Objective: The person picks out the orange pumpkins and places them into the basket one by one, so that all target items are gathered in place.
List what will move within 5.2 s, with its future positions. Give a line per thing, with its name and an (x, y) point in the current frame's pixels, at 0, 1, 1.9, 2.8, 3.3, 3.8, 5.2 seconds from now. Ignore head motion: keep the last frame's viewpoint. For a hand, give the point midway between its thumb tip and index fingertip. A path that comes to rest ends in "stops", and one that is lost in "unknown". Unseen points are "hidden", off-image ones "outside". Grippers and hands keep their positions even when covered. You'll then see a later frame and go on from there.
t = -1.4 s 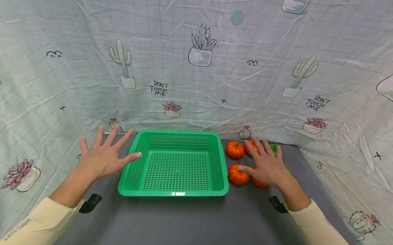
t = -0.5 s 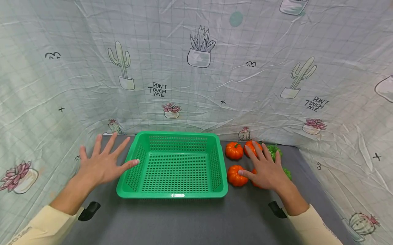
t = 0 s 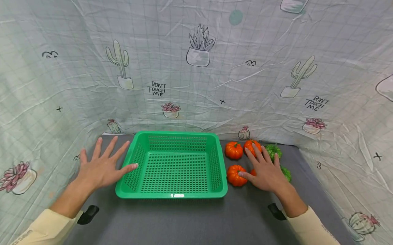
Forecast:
orange pumpkin: (236, 176) (236, 176) (236, 176) (236, 176) (235, 174) (235, 174) (238, 167)
left hand: (130, 153) (129, 157) (120, 159) (122, 163) (123, 166) (125, 169) (125, 169)
right hand: (242, 161) (239, 167) (236, 172) (235, 171) (236, 172) (234, 173) (236, 165)

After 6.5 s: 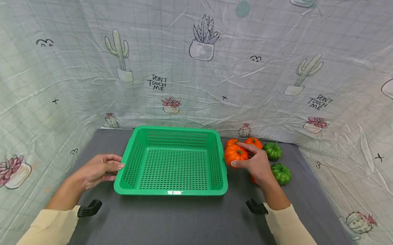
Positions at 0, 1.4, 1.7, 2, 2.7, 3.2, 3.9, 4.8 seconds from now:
orange pumpkin: (236, 155) (223, 153) (219, 151) (215, 152) (206, 150) (200, 150) (191, 150) (181, 150)
right hand: (234, 153) (221, 150) (218, 149) (213, 149) (204, 148) (198, 148) (190, 148) (179, 149)

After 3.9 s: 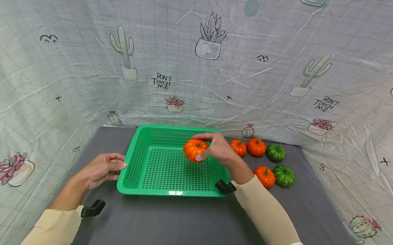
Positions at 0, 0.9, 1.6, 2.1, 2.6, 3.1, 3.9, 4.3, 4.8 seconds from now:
orange pumpkin: (195, 150) (185, 150) (177, 150) (171, 151) (168, 149) (162, 148) stops
right hand: (193, 149) (182, 148) (174, 148) (169, 149) (164, 149) (159, 148) stops

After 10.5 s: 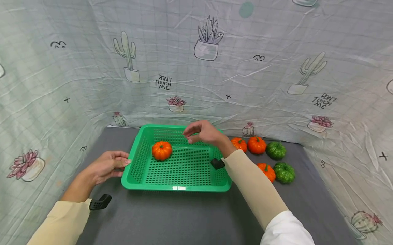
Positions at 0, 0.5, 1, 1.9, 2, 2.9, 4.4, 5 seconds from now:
right hand: (185, 138) (198, 138) (213, 139) (240, 143) (242, 144) (264, 157) (261, 171) (257, 170)

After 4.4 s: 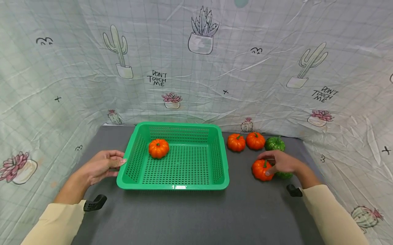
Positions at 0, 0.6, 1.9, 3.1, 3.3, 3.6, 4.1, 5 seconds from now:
orange pumpkin: (263, 170) (260, 169) (253, 161) (243, 158) (242, 157) (238, 157) (233, 155) (225, 153)
right hand: (260, 167) (256, 167) (251, 158) (242, 155) (241, 154) (237, 153) (233, 152) (225, 148)

